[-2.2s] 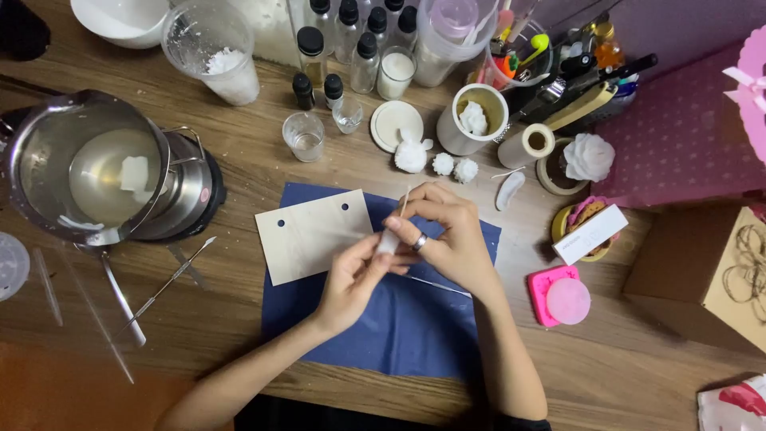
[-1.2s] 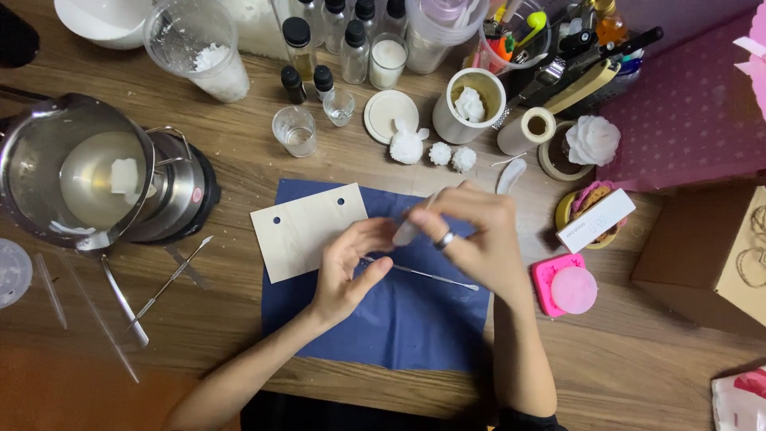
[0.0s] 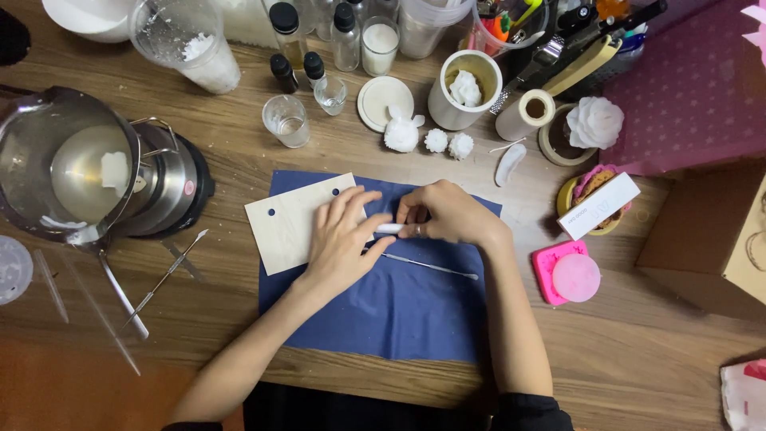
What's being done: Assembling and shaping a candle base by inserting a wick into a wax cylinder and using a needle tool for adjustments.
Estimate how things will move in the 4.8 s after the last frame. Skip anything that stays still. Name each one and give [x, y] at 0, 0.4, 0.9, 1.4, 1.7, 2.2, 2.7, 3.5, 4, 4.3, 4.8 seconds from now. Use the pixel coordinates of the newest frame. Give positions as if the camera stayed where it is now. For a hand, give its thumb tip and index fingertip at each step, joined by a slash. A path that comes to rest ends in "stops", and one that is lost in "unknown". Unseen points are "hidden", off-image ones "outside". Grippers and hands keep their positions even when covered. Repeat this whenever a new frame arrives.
pale wooden board with two holes: [305, 223] [310, 221] [356, 233] [394, 222] [394, 221] [393, 220] [392, 219] [392, 221] [390, 213] stops
left hand: [393, 236]/[387, 220] [347, 254]/[345, 175] [377, 274]/[396, 208] [418, 255]/[416, 206] [422, 256]/[415, 210] [414, 248]/[417, 201] [379, 238]/[383, 201] [354, 209]/[356, 171] [347, 205]/[347, 161] [343, 205]/[345, 162] [346, 210]/[358, 161]
right hand: [399, 239]/[405, 230] [398, 217]/[400, 198] [395, 177]/[396, 156] [409, 167]/[401, 158] [399, 173]/[393, 165] [359, 206]/[368, 180] [361, 200]/[369, 179] [353, 205]/[365, 176] [338, 204]/[349, 172] stops

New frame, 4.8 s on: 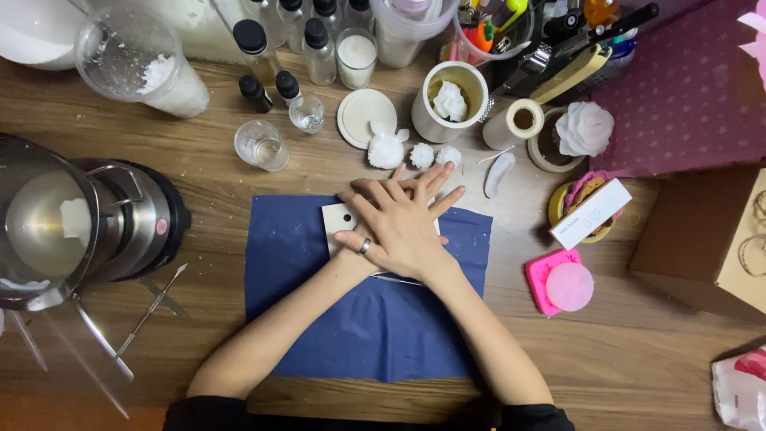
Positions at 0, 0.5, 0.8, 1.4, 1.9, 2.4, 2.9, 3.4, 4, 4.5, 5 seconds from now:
left hand: [333, 234]/[342, 184] [333, 236]/[338, 196] [335, 233]/[344, 193] [339, 235]/[343, 188] [419, 247]/[429, 196] [457, 260]/[472, 192] [429, 247]/[449, 192] [343, 227]/[352, 184] [328, 221]/[334, 178] [341, 238]/[344, 190] [378, 237]/[374, 182]
right hand: [329, 233]/[338, 192] [335, 234]/[344, 195] [335, 236]/[347, 201] [331, 239]/[338, 203] [329, 240]/[342, 207] [322, 257]/[326, 208] [330, 241]/[334, 193] [332, 239]/[335, 194] [328, 250]/[331, 199] [323, 247]/[330, 200] [371, 234]/[359, 173]

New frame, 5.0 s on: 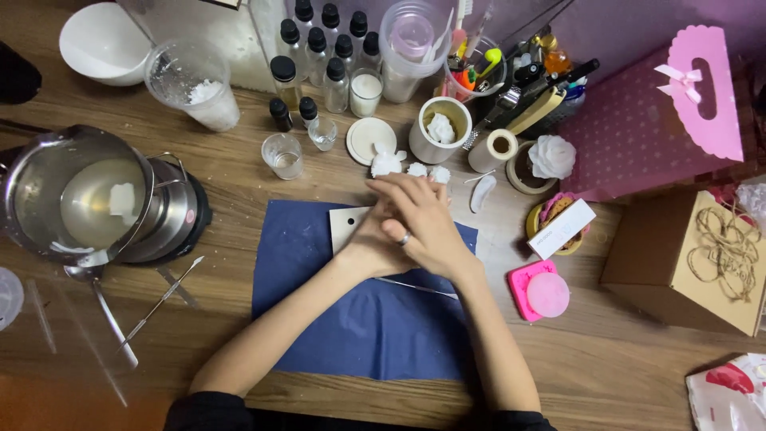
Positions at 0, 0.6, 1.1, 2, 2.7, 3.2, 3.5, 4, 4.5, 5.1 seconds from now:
white wax cylinder with wick: hidden hidden hidden [364, 246] [357, 241] [358, 253] [352, 249] [349, 266] [385, 225] [392, 228]
pale wooden board with two holes: [383, 241] [385, 245] [386, 242] [352, 243] [351, 245] [345, 240] [339, 242] [329, 254] [299, 209] [312, 234]
left hand: [378, 254]/[377, 204] [430, 288]/[427, 213] [389, 285]/[404, 212] [344, 275]/[364, 206] [349, 277]/[354, 210] [366, 292]/[342, 202] [354, 290]/[331, 204] [357, 298]/[324, 213] [326, 249]/[277, 175] [319, 275]/[317, 206]
right hand: [378, 229]/[369, 183] [402, 222]/[393, 178] [447, 223]/[433, 176] [353, 271]/[370, 258] [347, 258]/[368, 259] [351, 236]/[355, 223] [345, 249]/[350, 232] [338, 274]/[347, 254] [392, 211]/[366, 203] [397, 233]/[385, 213]

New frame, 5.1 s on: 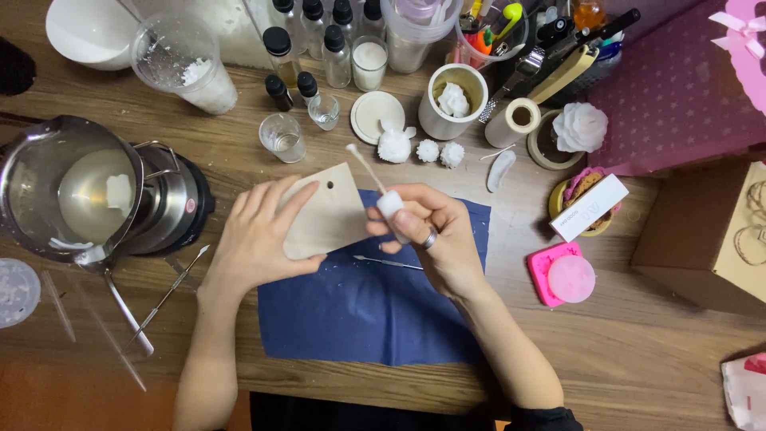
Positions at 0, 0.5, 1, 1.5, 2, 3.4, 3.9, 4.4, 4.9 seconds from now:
white wax cylinder with wick: [391, 208] [386, 208] [370, 245] [330, 244] [330, 231] [330, 243] [336, 247] [363, 250] [363, 253]
pale wooden board with two holes: [314, 215] [288, 212] [280, 217] stops
thin metal needle tool: [409, 266] [409, 266] [409, 266] [409, 266] [409, 266] [392, 274] [480, 234] [478, 251] [443, 266]
left hand: [321, 258]/[315, 186] [309, 252]/[287, 183] [344, 247]/[333, 201] [341, 243]/[346, 227] [343, 243]/[336, 226] [335, 234]/[348, 208] [329, 223]/[356, 253] [365, 245]/[386, 255] [368, 252]/[386, 256]
right hand: [397, 214]/[384, 192] [388, 233]/[376, 176] [367, 247]/[360, 216] [342, 254]/[321, 211] [352, 246]/[336, 203] [397, 276]/[404, 273] [486, 237]/[479, 219] [467, 245]/[478, 221] [433, 258]/[420, 244]

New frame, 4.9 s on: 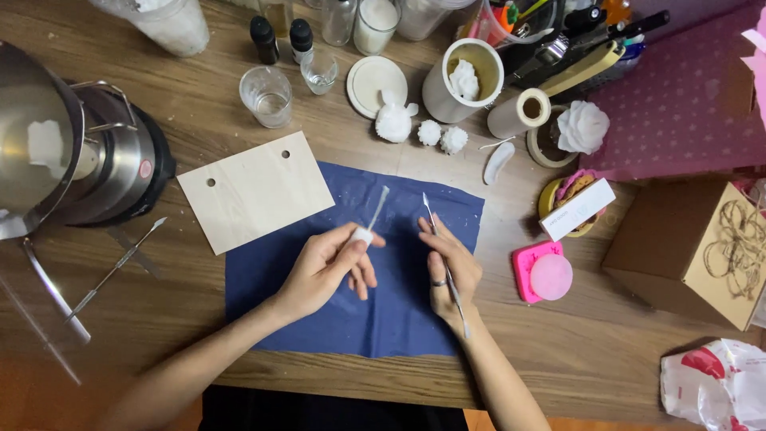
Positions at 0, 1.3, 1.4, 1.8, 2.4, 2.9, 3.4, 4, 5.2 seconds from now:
white wax cylinder with wick: [358, 243] [377, 280] [386, 270] [418, 262] [413, 263] [396, 265] [395, 262] [363, 235] [391, 264]
thin metal needle tool: [445, 263] [436, 280] [450, 280] [478, 273] [474, 269] [440, 283] [437, 276] [436, 250] [416, 242]
left hand: [364, 242]/[382, 247] [382, 287]/[387, 226] [388, 282]/[396, 232] [388, 292]/[398, 260] [388, 275]/[398, 268] [385, 264]/[389, 258] [391, 261]/[395, 259] [373, 245]/[376, 234] [378, 250]/[387, 250]
right hand: [434, 253]/[420, 236] [386, 279]/[421, 276] [402, 269]/[436, 272] [439, 258]/[470, 265] [438, 251]/[465, 255] [389, 273]/[416, 276] [393, 268]/[412, 274] [436, 239]/[419, 231] [384, 264]/[384, 255]

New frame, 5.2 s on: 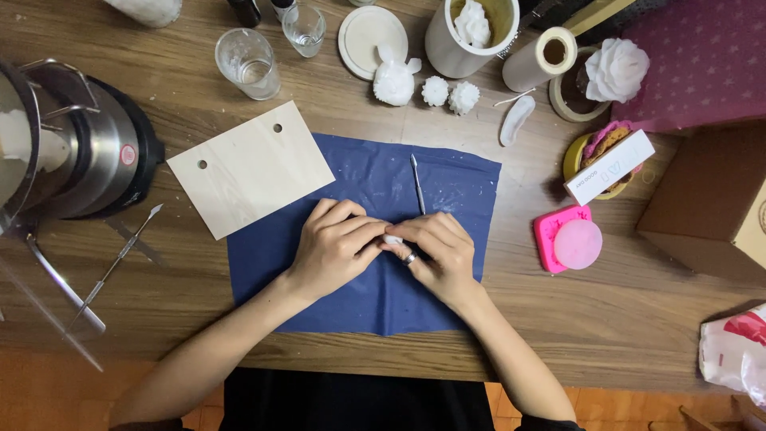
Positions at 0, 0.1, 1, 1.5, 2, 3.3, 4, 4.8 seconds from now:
white wax cylinder with wick: [394, 241] [394, 241] [394, 242] [412, 241] [424, 242] [489, 247] [432, 238] [429, 246]
left hand: [380, 226]/[389, 226] [382, 228]/[389, 227] [383, 233]/[384, 228] [381, 245]/[382, 208] [377, 229]/[379, 208] [384, 234]/[386, 229] [385, 240]/[387, 233] [369, 217]/[380, 237]
right hand: [387, 242]/[386, 231] [387, 241]/[386, 232] [388, 241]/[387, 234] [401, 244]/[402, 232] [405, 244]/[412, 231] [519, 237]/[481, 235] [416, 239]/[413, 233] [417, 245]/[409, 232]

